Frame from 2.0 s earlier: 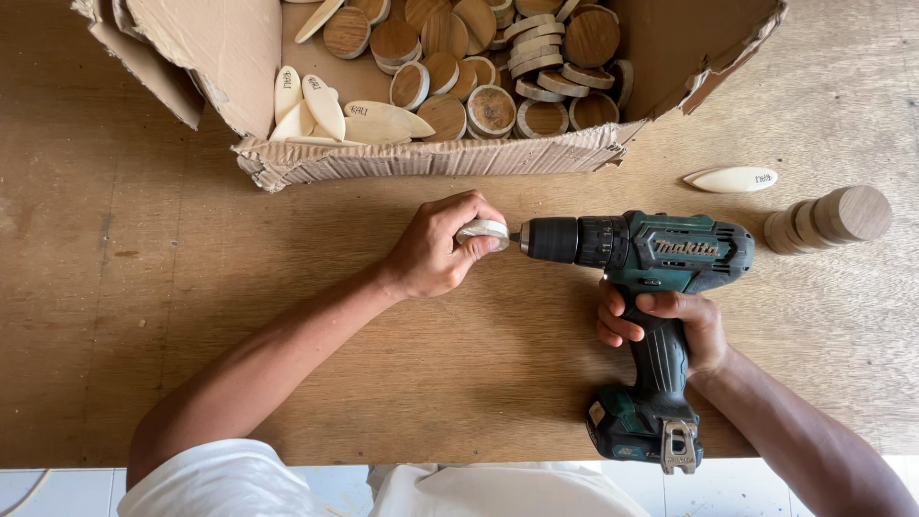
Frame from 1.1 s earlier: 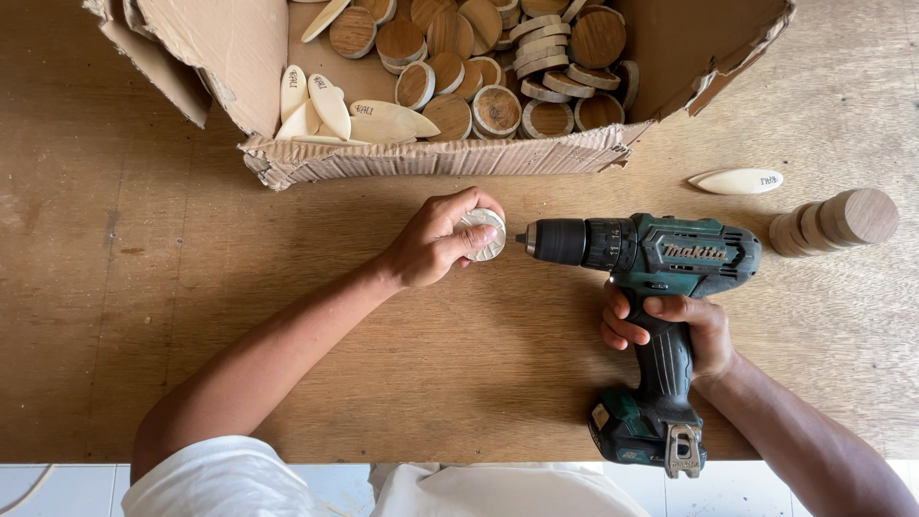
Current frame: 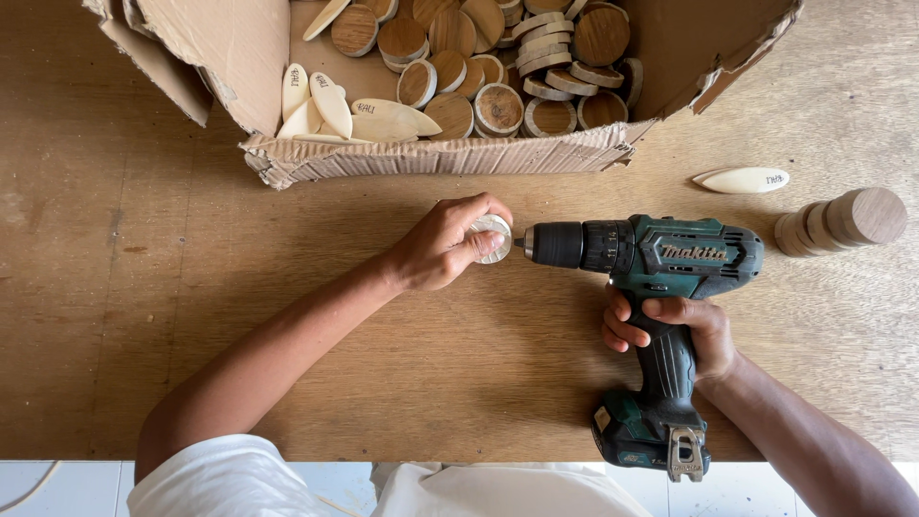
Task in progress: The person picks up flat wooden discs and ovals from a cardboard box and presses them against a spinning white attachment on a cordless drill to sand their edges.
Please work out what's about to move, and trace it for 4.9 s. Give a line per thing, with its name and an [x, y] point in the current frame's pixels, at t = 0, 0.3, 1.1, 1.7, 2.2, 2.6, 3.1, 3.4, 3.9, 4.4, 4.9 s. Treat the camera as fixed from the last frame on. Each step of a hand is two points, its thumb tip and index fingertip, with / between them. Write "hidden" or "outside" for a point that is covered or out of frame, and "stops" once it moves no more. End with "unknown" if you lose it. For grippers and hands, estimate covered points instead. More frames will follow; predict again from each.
round wooden disc with pale face and white rim: [487, 238] [487, 237] [486, 237] [482, 236] [484, 236] [485, 236] [485, 236] [487, 237] [480, 237] [486, 238] [476, 219]
left hand: [498, 234]/[510, 228] [497, 233]/[509, 227] [495, 231]/[508, 223] [492, 234]/[506, 226] [493, 233]/[507, 225] [495, 234]/[508, 228] [497, 233]/[507, 230] [499, 237]/[509, 233] [494, 236]/[503, 231] [499, 233]/[509, 226] [485, 220]/[494, 205]
right hand: [655, 309]/[621, 309] [654, 308]/[623, 310] [658, 308]/[620, 307] [656, 308]/[620, 307] [657, 308]/[620, 307] [656, 307]/[619, 307] [654, 305]/[618, 304] [655, 306]/[619, 308] [656, 308]/[622, 310] [656, 308]/[619, 310] [679, 291]/[620, 294]

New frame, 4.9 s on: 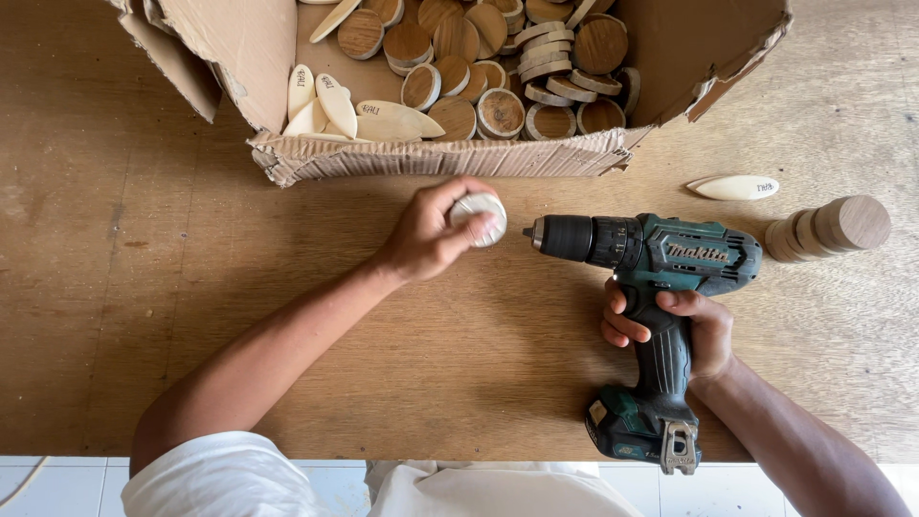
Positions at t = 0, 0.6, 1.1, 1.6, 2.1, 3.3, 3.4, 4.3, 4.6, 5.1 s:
round wooden disc with pale face and white rim: [478, 220] [490, 250] [485, 229] [487, 227] [489, 229] [493, 240] [494, 240] [493, 242] [492, 233] [487, 236]
left hand: [487, 221]/[496, 207] [499, 253]/[504, 232] [499, 230]/[497, 223] [497, 230]/[492, 226] [499, 233]/[493, 230] [502, 239]/[495, 242] [502, 238]/[497, 241] [501, 239]/[501, 243] [496, 239]/[507, 231] [498, 237]/[504, 224]
right hand: [674, 292]/[618, 295] [673, 288]/[614, 291] [675, 286]/[615, 289] [681, 288]/[618, 294] [679, 288]/[621, 294] [661, 294]/[622, 301] stops

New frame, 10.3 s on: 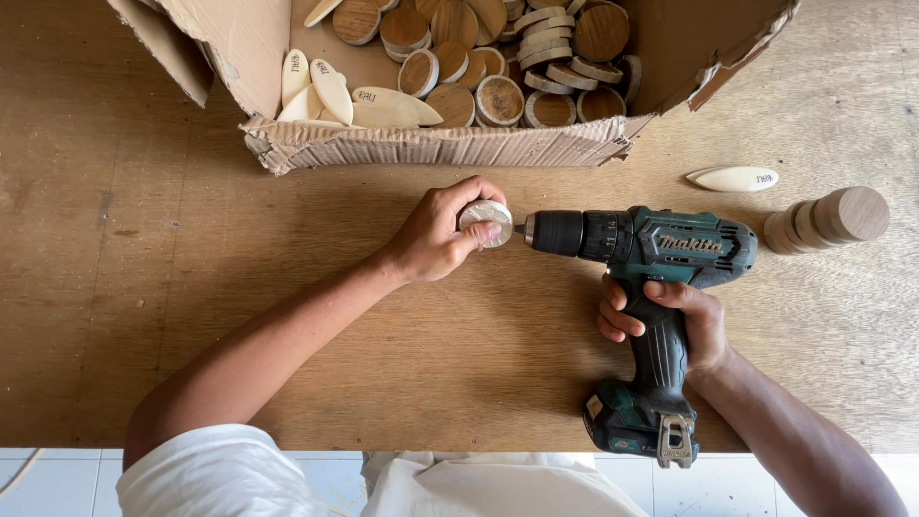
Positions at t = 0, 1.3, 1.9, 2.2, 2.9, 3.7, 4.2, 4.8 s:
green and black Makita cordless drill: [658, 280] [657, 281] [654, 281] [659, 278] [653, 274] [655, 298] [660, 297] [633, 309]
round wooden disc with pale face and white rim: [485, 223] [484, 222] [485, 220] [455, 188] [497, 214] [858, 176] hidden hidden
left hand: [497, 224]/[504, 210] [496, 221]/[504, 207] [496, 214]/[504, 203] [459, 181]/[467, 168] [505, 224]/[502, 208] [853, 190]/[848, 163] [895, 223]/outside [877, 252]/[910, 207]
right hand: [658, 281]/[620, 294] [660, 287]/[621, 300] [659, 285]/[618, 295] [667, 281]/[619, 286] [664, 286]/[608, 277] [645, 296]/[605, 265] [653, 298]/[607, 292] [620, 301]/[592, 263]

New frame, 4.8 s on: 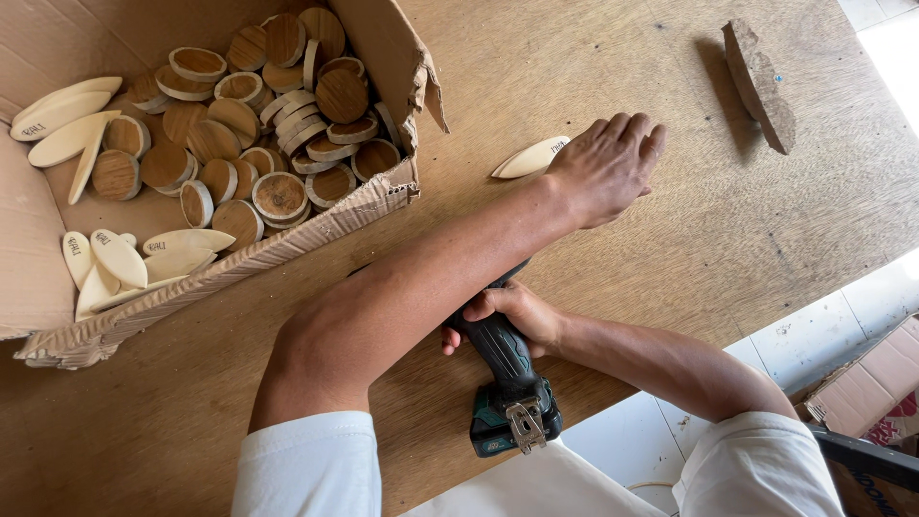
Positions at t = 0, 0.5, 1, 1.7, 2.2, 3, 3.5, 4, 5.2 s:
green and black Makita cordless drill: [485, 316] [486, 322] [485, 321] [448, 295] [446, 290] [453, 297] [451, 298] [454, 295] [459, 295]
round brown wooden disc with white rim: hidden hidden hidden hidden hidden [275, 261] [303, 300] [296, 290] [280, 305]
left hand: [650, 182]/[657, 132] [642, 171]/[661, 135] [635, 182]/[670, 115] [215, 65]/outside [269, 59]/[274, 27] [255, 262]/[295, 212] [298, 309]/[298, 292] [295, 297]/[294, 281] [282, 310]/[274, 301]
right hand: [468, 316]/[437, 289] [463, 317]/[435, 291] [463, 314]/[437, 291] [451, 314]/[417, 311] [449, 312]/[418, 306] [455, 308]/[414, 308] [457, 308]/[416, 308] [457, 309]/[415, 302] [470, 309]/[428, 309]

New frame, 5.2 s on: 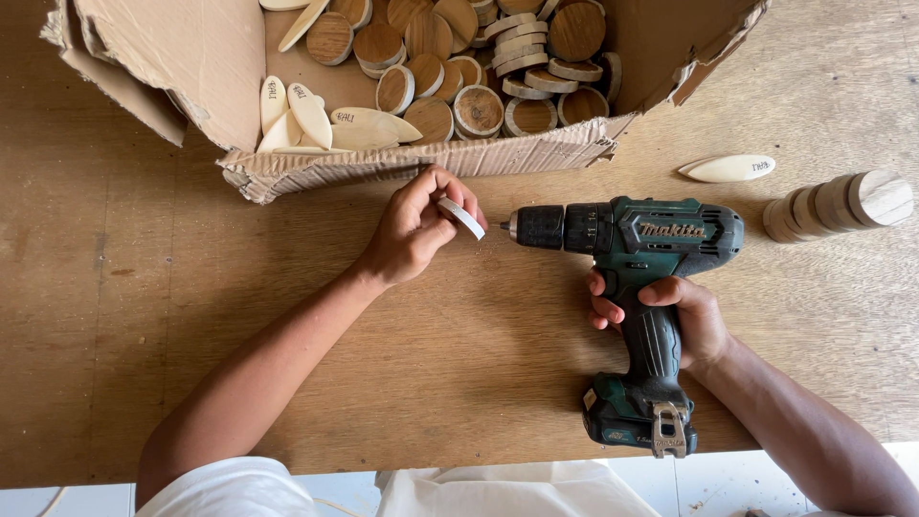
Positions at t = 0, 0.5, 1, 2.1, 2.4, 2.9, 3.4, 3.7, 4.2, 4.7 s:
left hand: [457, 224]/[459, 211] [468, 227]/[480, 209] [472, 230]/[490, 217] stops
right hand: [654, 294]/[597, 279] [672, 294]/[610, 280] [673, 296]/[610, 285] [667, 294]/[606, 283] stops

